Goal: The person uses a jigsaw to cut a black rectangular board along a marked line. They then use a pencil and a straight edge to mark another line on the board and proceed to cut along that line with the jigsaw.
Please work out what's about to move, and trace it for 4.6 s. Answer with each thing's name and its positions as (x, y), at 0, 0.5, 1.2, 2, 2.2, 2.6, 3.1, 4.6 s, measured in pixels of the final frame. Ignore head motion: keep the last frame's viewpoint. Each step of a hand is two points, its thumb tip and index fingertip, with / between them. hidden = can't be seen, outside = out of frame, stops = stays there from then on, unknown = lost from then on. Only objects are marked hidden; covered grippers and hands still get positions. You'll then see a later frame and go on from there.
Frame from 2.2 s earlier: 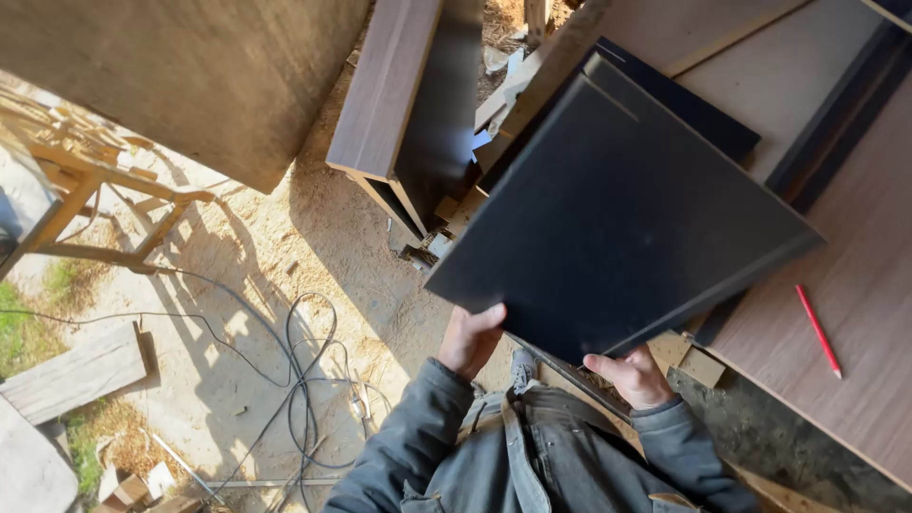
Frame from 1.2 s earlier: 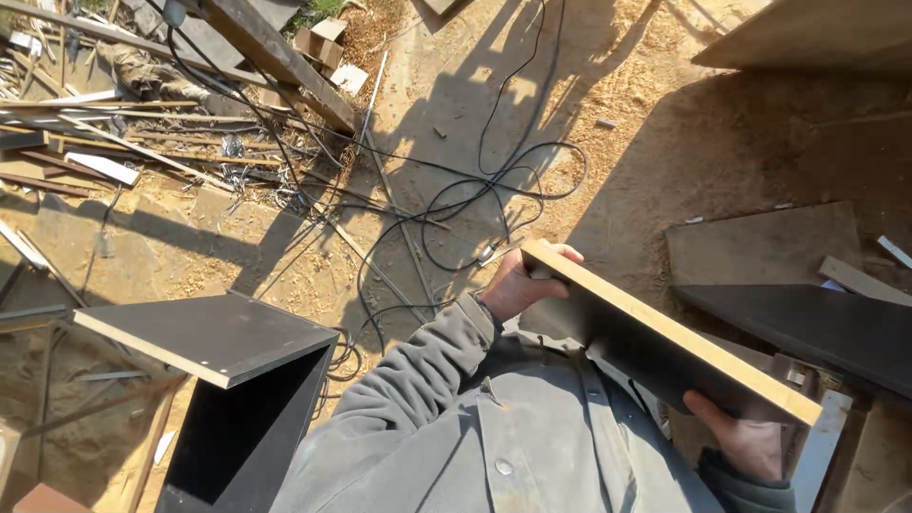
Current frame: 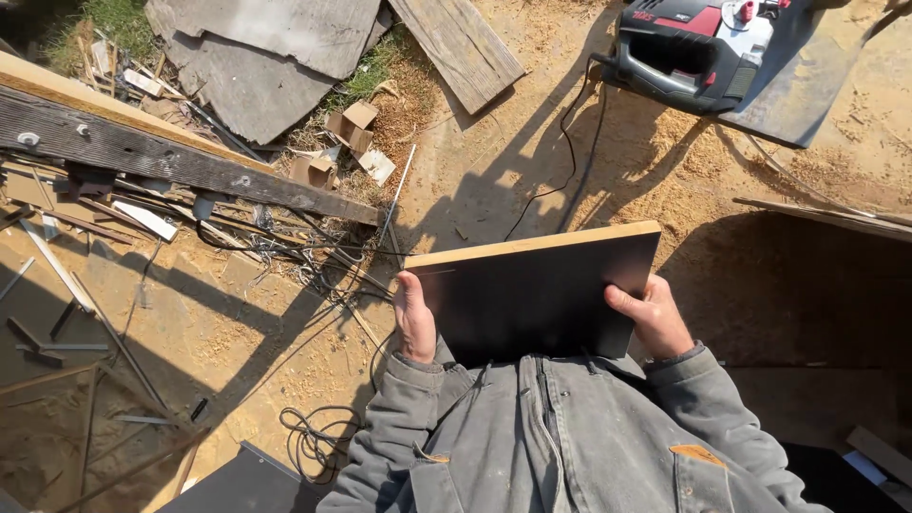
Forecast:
black rectangular board with a slit: (530, 296) (528, 153) (477, 66) outside outside outside outside (642, 47)
grey and red jigsaw: (698, 50) (698, 50) (698, 50) (698, 50) (698, 50) (698, 50) (698, 50) (700, 191)
left hand: (404, 272)/(430, 264) (429, 113)/(438, 148) (415, 30)/(429, 43) outside outside outside outside outside
right hand: (611, 294)/(603, 285) (592, 152)/(589, 148) (545, 50)/(539, 69) outside outside (490, 16)/(490, 20) outside (683, 210)/(691, 218)

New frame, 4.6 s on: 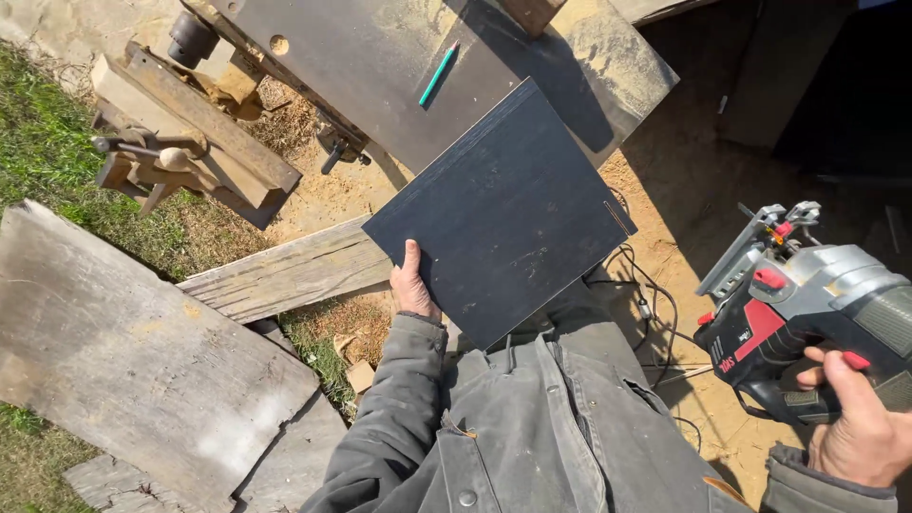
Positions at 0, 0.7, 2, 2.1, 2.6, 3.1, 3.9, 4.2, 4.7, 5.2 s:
black rectangular board with a slit: (502, 214) (528, 172) (507, 150) (509, 148) (507, 147) (506, 150) (512, 147) (511, 158) stops
grey and red jigsaw: (805, 321) (731, 249) (688, 225) (690, 228) (690, 223) (688, 225) (686, 233) stops
left hand: (408, 241)/(422, 240) (466, 178)/(405, 158) (602, 162)/(590, 97) (602, 159)/(590, 97) (602, 154)/(589, 94) (601, 158)/(588, 98) (600, 142)/(553, 80) (608, 179)/(608, 114) (604, 165)/(612, 124) (600, 163)/(613, 125)
right hand: (833, 356)/(841, 348) (765, 292)/(790, 258) (715, 268)/(719, 234) (718, 270)/(720, 238) (711, 262)/(725, 231) (714, 264)/(720, 235) (714, 276)/(721, 237) (717, 271)/(721, 239) (722, 281)/(727, 247) (717, 275)/(725, 246)

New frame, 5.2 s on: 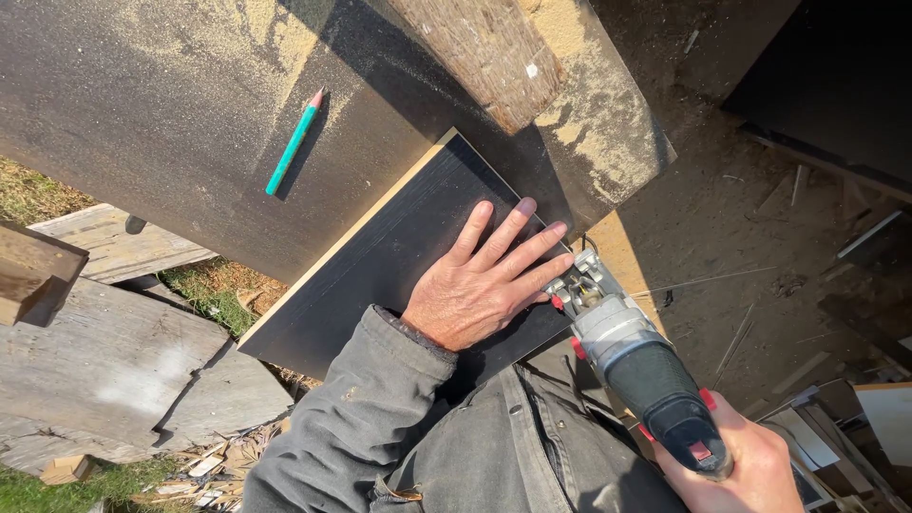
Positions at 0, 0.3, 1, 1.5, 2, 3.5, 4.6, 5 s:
black rectangular board with a slit: (423, 274) (423, 271) (422, 270) (421, 269) (423, 270) (405, 257) (351, 352) (172, 441)
grey and red jigsaw: (636, 359) (639, 360) (639, 358) (639, 357) (641, 360) (659, 358) (731, 334) (506, 271)
left hand: (544, 295)/(569, 248) (537, 296)/(562, 256) (529, 298)/(554, 265) (526, 294)/(554, 261) (532, 296)/(557, 257) (313, 345)/(314, 313) (191, 480)/(248, 386) outside
right hand: (653, 440)/(668, 400) (656, 448)/(670, 400) (660, 450)/(671, 401) (661, 447)/(671, 398) (666, 449)/(673, 409) (679, 427)/(690, 401) (782, 411)/(758, 398) (567, 283)/(538, 275)

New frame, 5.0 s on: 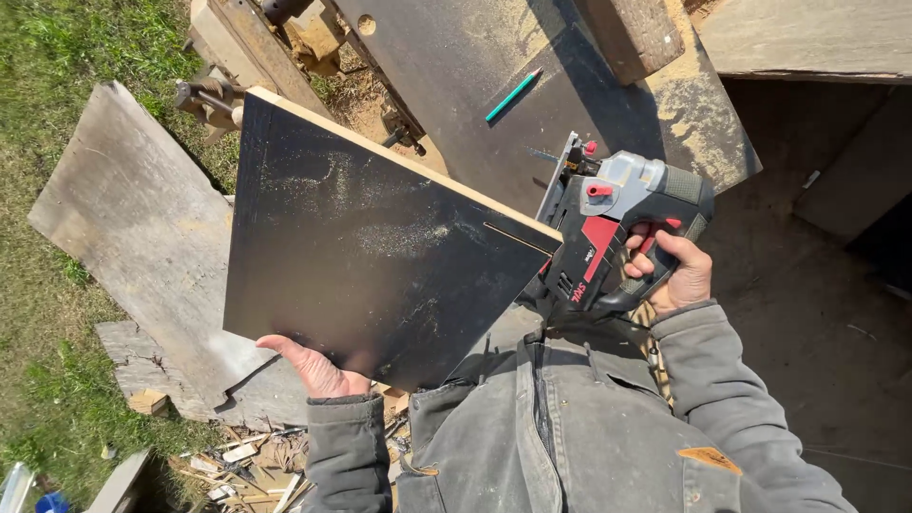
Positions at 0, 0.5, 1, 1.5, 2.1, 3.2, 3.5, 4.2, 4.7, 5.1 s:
black rectangular board with a slit: (368, 242) (355, 220) (381, 228) (552, 202) outside outside outside outside outside outside
grey and red jigsaw: (616, 228) (585, 209) (577, 242) hidden hidden hidden hidden hidden hidden hidden
green pencil: (513, 95) (513, 95) (516, 86) (742, 344) outside hidden hidden hidden outside outside
left hand: (253, 342)/(302, 290) (243, 317)/(296, 272) (256, 306)/(312, 266) (432, 226)/(463, 190) outside/(884, 445) outside outside outside outside outside
right hand: (666, 238)/(642, 232) (622, 159)/(643, 174) (533, 95)/(527, 86) (746, 363)/(734, 356) outside outside outside outside outside outside

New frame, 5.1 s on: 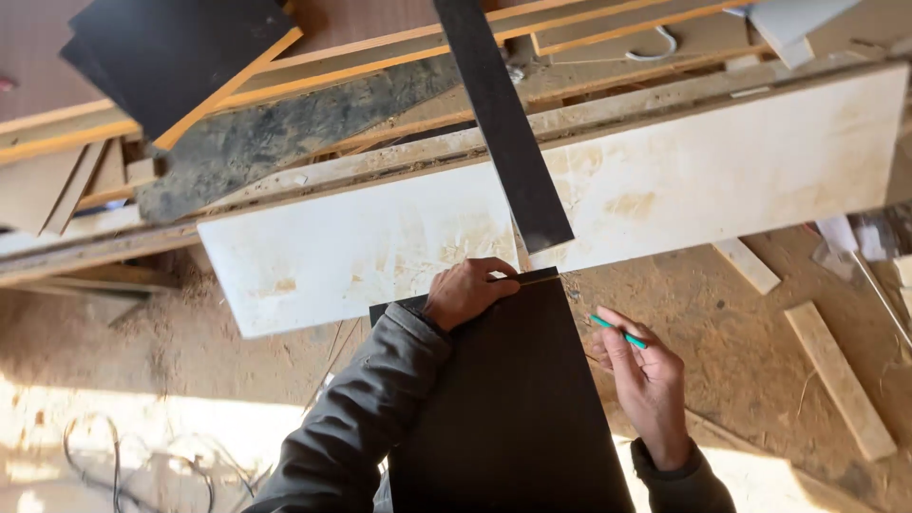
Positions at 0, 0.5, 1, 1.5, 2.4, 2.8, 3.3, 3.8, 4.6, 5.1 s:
black rectangular board with a slit: (496, 406) (540, 402) (541, 394) (539, 387) (548, 376) stops
green pencil: (617, 332) (624, 315) (622, 303) (627, 294) (635, 286) (616, 288) (597, 261) stops
left hand: (514, 286)/(511, 275) (541, 277)/(530, 264) (532, 270)/(524, 258) (527, 269)/(523, 255) (537, 236)/(529, 251) (539, 238)/(533, 251) (542, 233)/(536, 244) (545, 236)/(541, 246) (547, 238)/(541, 248) (523, 255)/(522, 244)
right hand: (612, 328)/(603, 304) (615, 320)/(604, 298) (614, 307)/(601, 286) (612, 298)/(604, 284) (622, 288)/(614, 278) (606, 288)/(605, 277) (583, 258)/(581, 253) (575, 254)/(571, 249) stops

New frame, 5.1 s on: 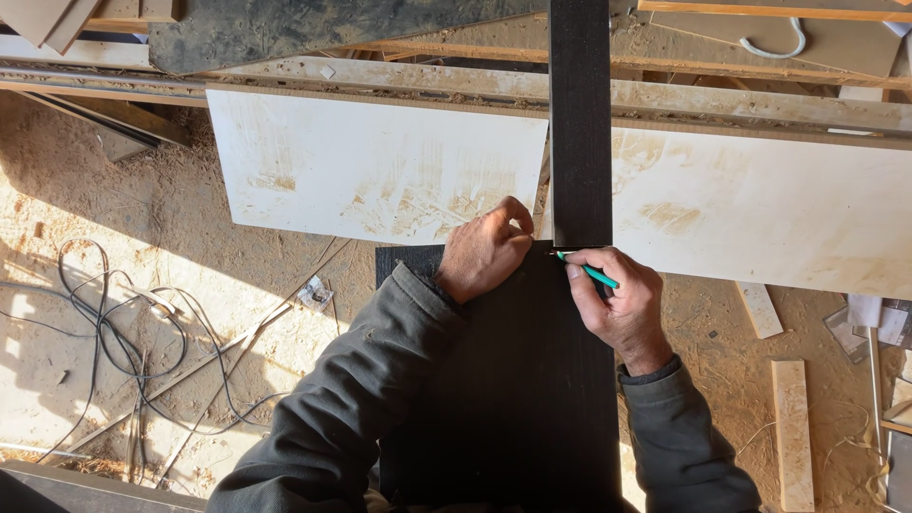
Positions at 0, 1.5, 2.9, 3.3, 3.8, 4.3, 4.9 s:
black rectangular board with a slit: (497, 373) (347, 456) outside outside outside outside outside
green pencil: (590, 271) (343, 342) (214, 420) (202, 424) (204, 423) (195, 422) (187, 359)
left hand: (523, 238)/(527, 226) (328, 389)/(316, 400) (202, 476)/(203, 490) (202, 480)/(201, 495) (197, 484)/(198, 495) (193, 480)/(196, 490) (146, 480)/(140, 500)
right hand: (576, 263)/(575, 257) (335, 347)/(334, 342) (213, 431)/(211, 426) (202, 436)/(201, 430) (205, 434)/(204, 429) (195, 433)/(196, 428) (182, 363)/(187, 359)

